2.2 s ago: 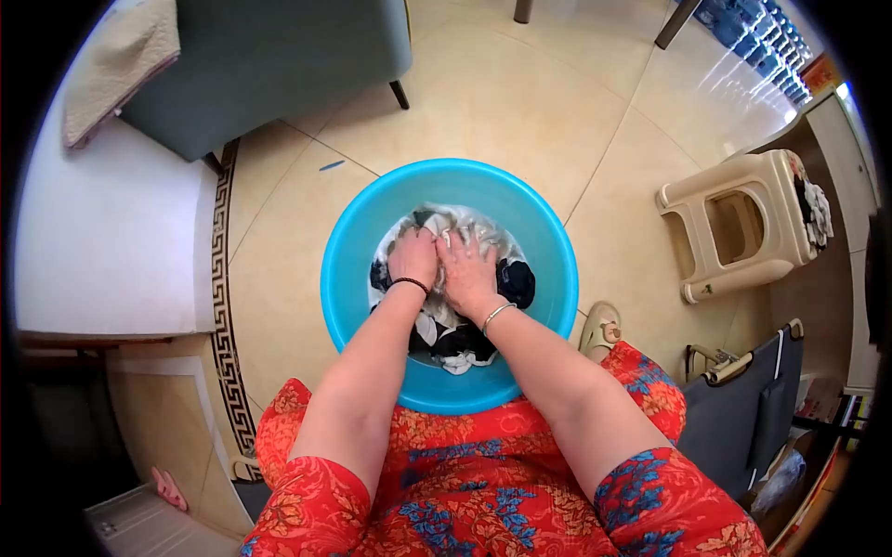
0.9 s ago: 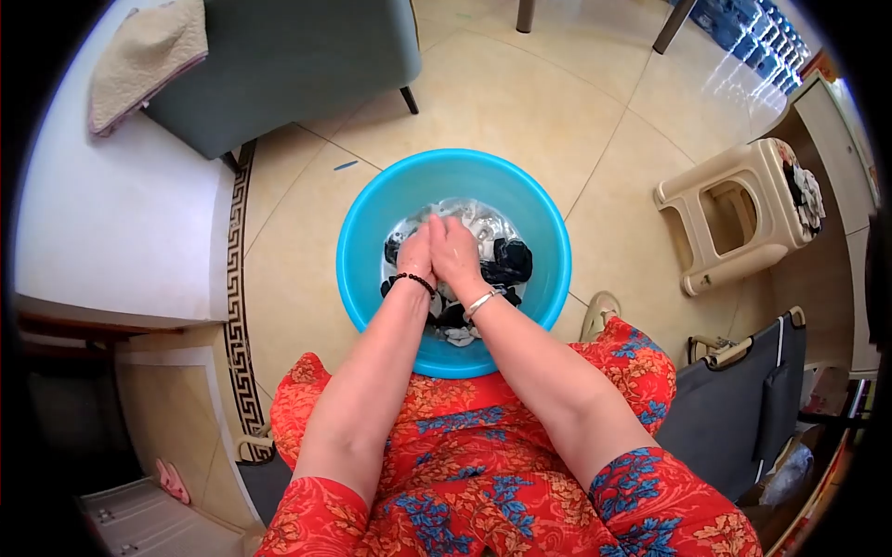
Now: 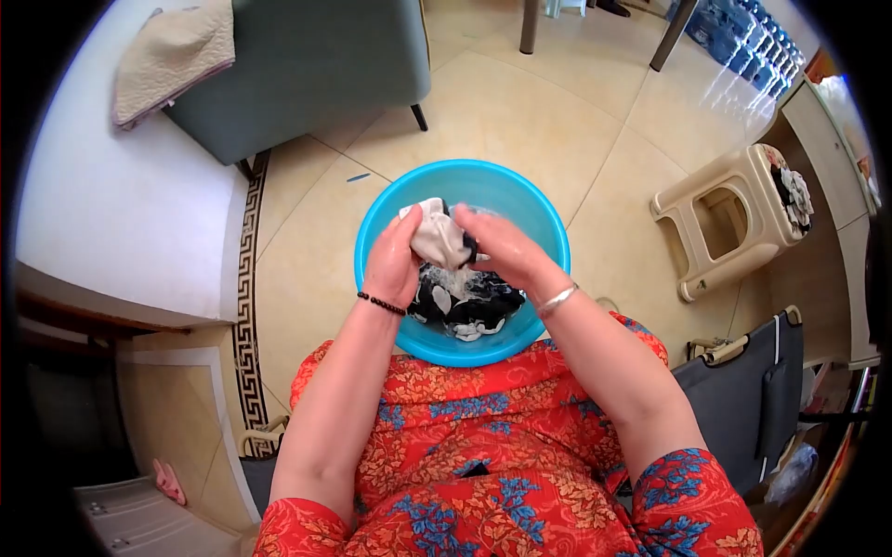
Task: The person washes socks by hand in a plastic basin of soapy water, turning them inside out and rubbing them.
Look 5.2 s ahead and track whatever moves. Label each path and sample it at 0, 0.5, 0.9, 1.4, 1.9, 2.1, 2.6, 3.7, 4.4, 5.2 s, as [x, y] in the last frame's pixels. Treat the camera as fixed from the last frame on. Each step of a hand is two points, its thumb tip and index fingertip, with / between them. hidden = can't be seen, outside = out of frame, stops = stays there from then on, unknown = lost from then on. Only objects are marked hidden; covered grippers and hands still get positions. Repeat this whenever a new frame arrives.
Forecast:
white sock with dark gray toe: [440, 237] [462, 229] [452, 236] [441, 226] [446, 220] [444, 218] [448, 219] [442, 222] [450, 220] [447, 216]
left hand: [412, 205]/[432, 203] [432, 207]/[453, 200] [436, 217]/[455, 215] [446, 233]/[451, 217] [441, 227]/[451, 211] [448, 229]/[449, 208] [450, 228]/[454, 213] [443, 226]/[448, 211] [447, 222]/[454, 208] [446, 220]/[457, 210]
right hand: [459, 206]/[449, 222] [490, 193]/[480, 198] [491, 184]/[492, 183] [463, 223]/[466, 212] [475, 210]/[476, 211] [475, 209]/[478, 207] [482, 208]/[483, 204] [474, 215]/[468, 210] [482, 205]/[488, 205] [468, 217]/[469, 213]

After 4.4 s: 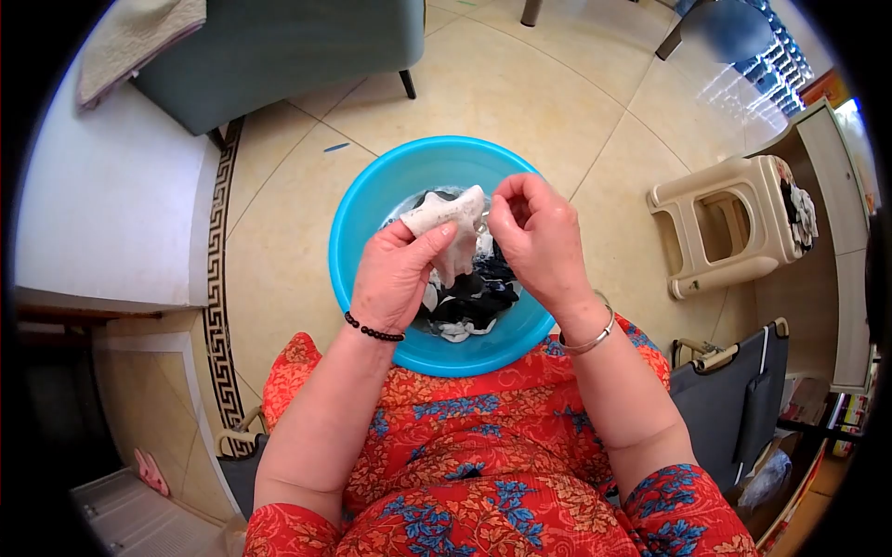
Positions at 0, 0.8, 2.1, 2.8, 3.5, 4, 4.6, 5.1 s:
left hand: [449, 223]/[456, 204] [447, 220]/[459, 206] [434, 214]/[456, 213] [444, 219]/[462, 217] [447, 221]/[455, 206] [449, 224]/[457, 204] [465, 234]/[471, 218] [449, 222]/[452, 205]
right hand: [493, 204]/[498, 203] [475, 219]/[476, 213] [469, 217]/[474, 213] [482, 209]/[486, 209] [474, 212]/[475, 205] [488, 197]/[486, 198] [487, 207]/[491, 204] [478, 210]/[479, 207]

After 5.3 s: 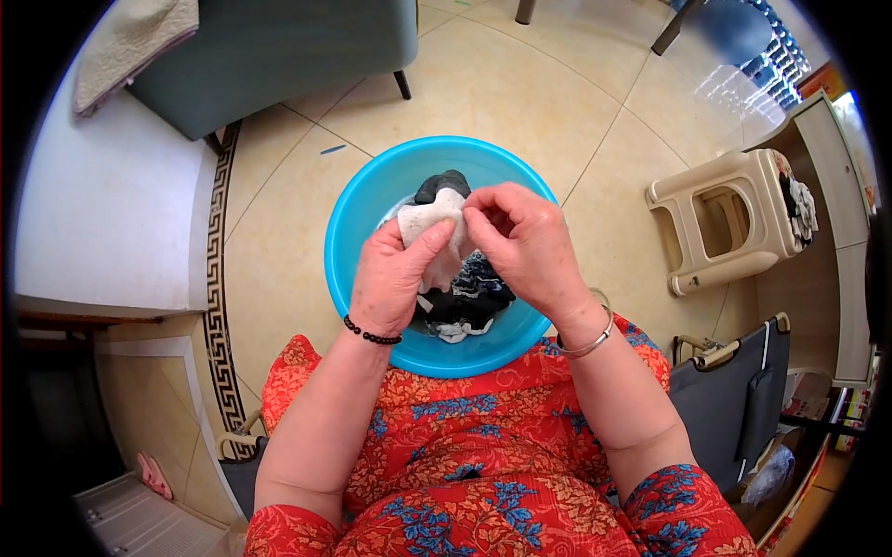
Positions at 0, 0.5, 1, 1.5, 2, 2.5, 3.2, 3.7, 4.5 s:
white sock with dark gray toe: [439, 216] [443, 219] [440, 212] [442, 218] [442, 214] [435, 214] [443, 218] [440, 222] [442, 237]
left hand: [445, 224]/[451, 208] [437, 218]/[441, 198] [450, 227]/[453, 206] [439, 221]/[442, 199] [444, 225]/[445, 203] [448, 230]/[452, 210] [454, 234]/[460, 213] [458, 238]/[462, 219] [464, 248]/[472, 244]
right hand: [473, 214]/[473, 210] [487, 201]/[487, 210] [480, 213]/[486, 209] [496, 197]/[497, 209] [485, 207]/[488, 205] [472, 217]/[474, 207] [482, 207]/[484, 207] [468, 219]/[469, 214] [458, 233]/[460, 225]

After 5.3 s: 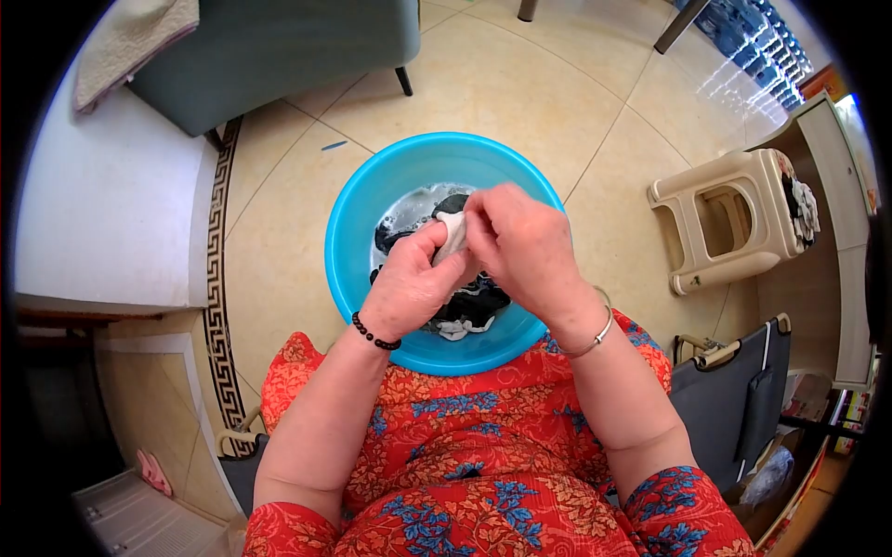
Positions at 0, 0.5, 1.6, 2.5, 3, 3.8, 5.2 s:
white sock with dark gray toe: [452, 234] [450, 238] [469, 245] [443, 207] [441, 204] [444, 204] [446, 210]
left hand: [469, 256]/[480, 244] [467, 249]/[477, 234] [468, 252]/[483, 238] [442, 220]/[453, 203] [420, 207]/[436, 184] [450, 217]/[450, 190] [424, 209]/[435, 181]
right hand: [475, 217]/[477, 210] [466, 223]/[468, 213] [508, 181]/[513, 178] [472, 223]/[479, 219] [493, 201]/[495, 203] [473, 217]/[479, 214] [492, 193]/[498, 194]

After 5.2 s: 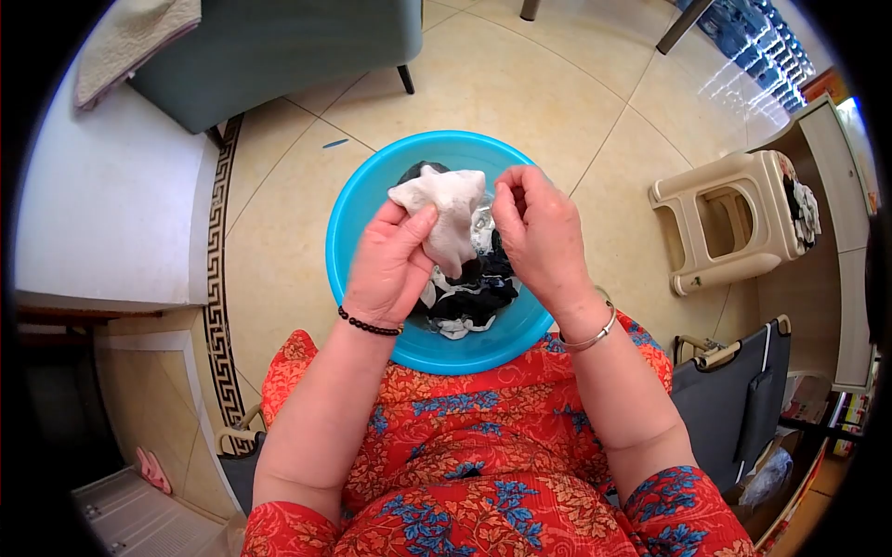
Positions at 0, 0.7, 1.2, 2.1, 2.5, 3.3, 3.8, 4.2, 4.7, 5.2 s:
white sock with dark gray toe: [449, 209] [446, 199] [440, 199] [447, 200] [427, 198] [446, 199] [431, 204] [437, 197] [443, 198] [436, 205]
left hand: [427, 207]/[438, 179] [441, 211]/[444, 183] [418, 202]/[430, 179] [437, 210]/[445, 191] [408, 197]/[421, 177] [436, 211]/[442, 187] [433, 211]/[424, 173] [444, 214]/[436, 173] [457, 224]/[446, 177] [446, 218]/[435, 180]
right hand: [496, 192]/[501, 192] [473, 216]/[482, 213] [475, 215]/[477, 209] [481, 208]/[486, 206] [495, 196]/[489, 194] [492, 199]/[495, 202] [474, 206]/[477, 208] [470, 211]/[474, 205] [485, 208]/[492, 206] [477, 212]/[478, 204]

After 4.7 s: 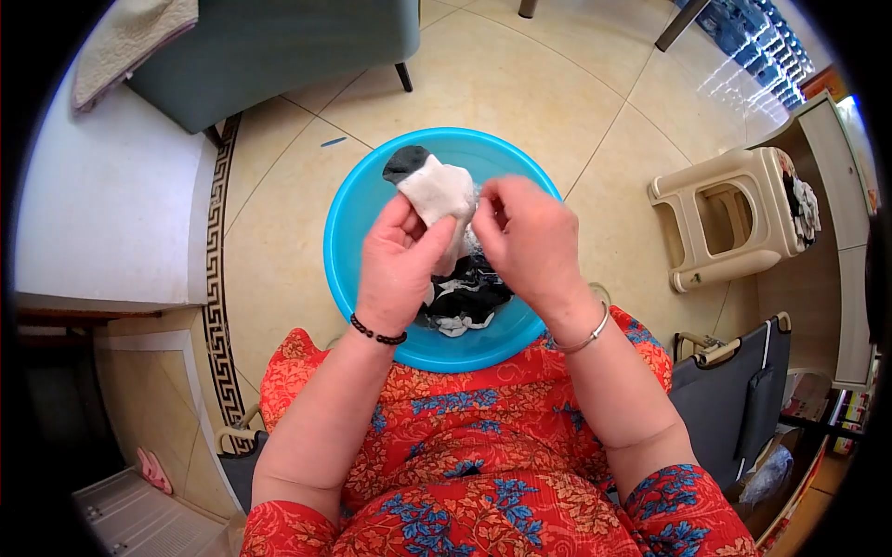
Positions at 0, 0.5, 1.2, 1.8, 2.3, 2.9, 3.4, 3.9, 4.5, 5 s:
white sock with dark gray toe: [440, 195] [433, 202] [440, 203] [437, 196] [434, 205] [358, 190] [359, 197] [377, 198] [434, 215] [432, 207]
left hand: [454, 220]/[442, 174] [443, 215]/[432, 177] [452, 220]/[440, 177] [456, 221]/[446, 177] [439, 218]/[435, 176] [361, 197]/[346, 161] [353, 200]/[340, 165] [367, 200]/[361, 163] [403, 197]/[418, 175] [435, 208]/[416, 164]
right hand: [483, 205]/[489, 202] [474, 208]/[475, 201] [486, 200]/[495, 198] [476, 207]/[478, 201] [473, 205]/[477, 198] [486, 195]/[492, 200] [443, 240]/[440, 216] [454, 250]/[453, 224] [473, 188]/[460, 190] [478, 187]/[468, 189]

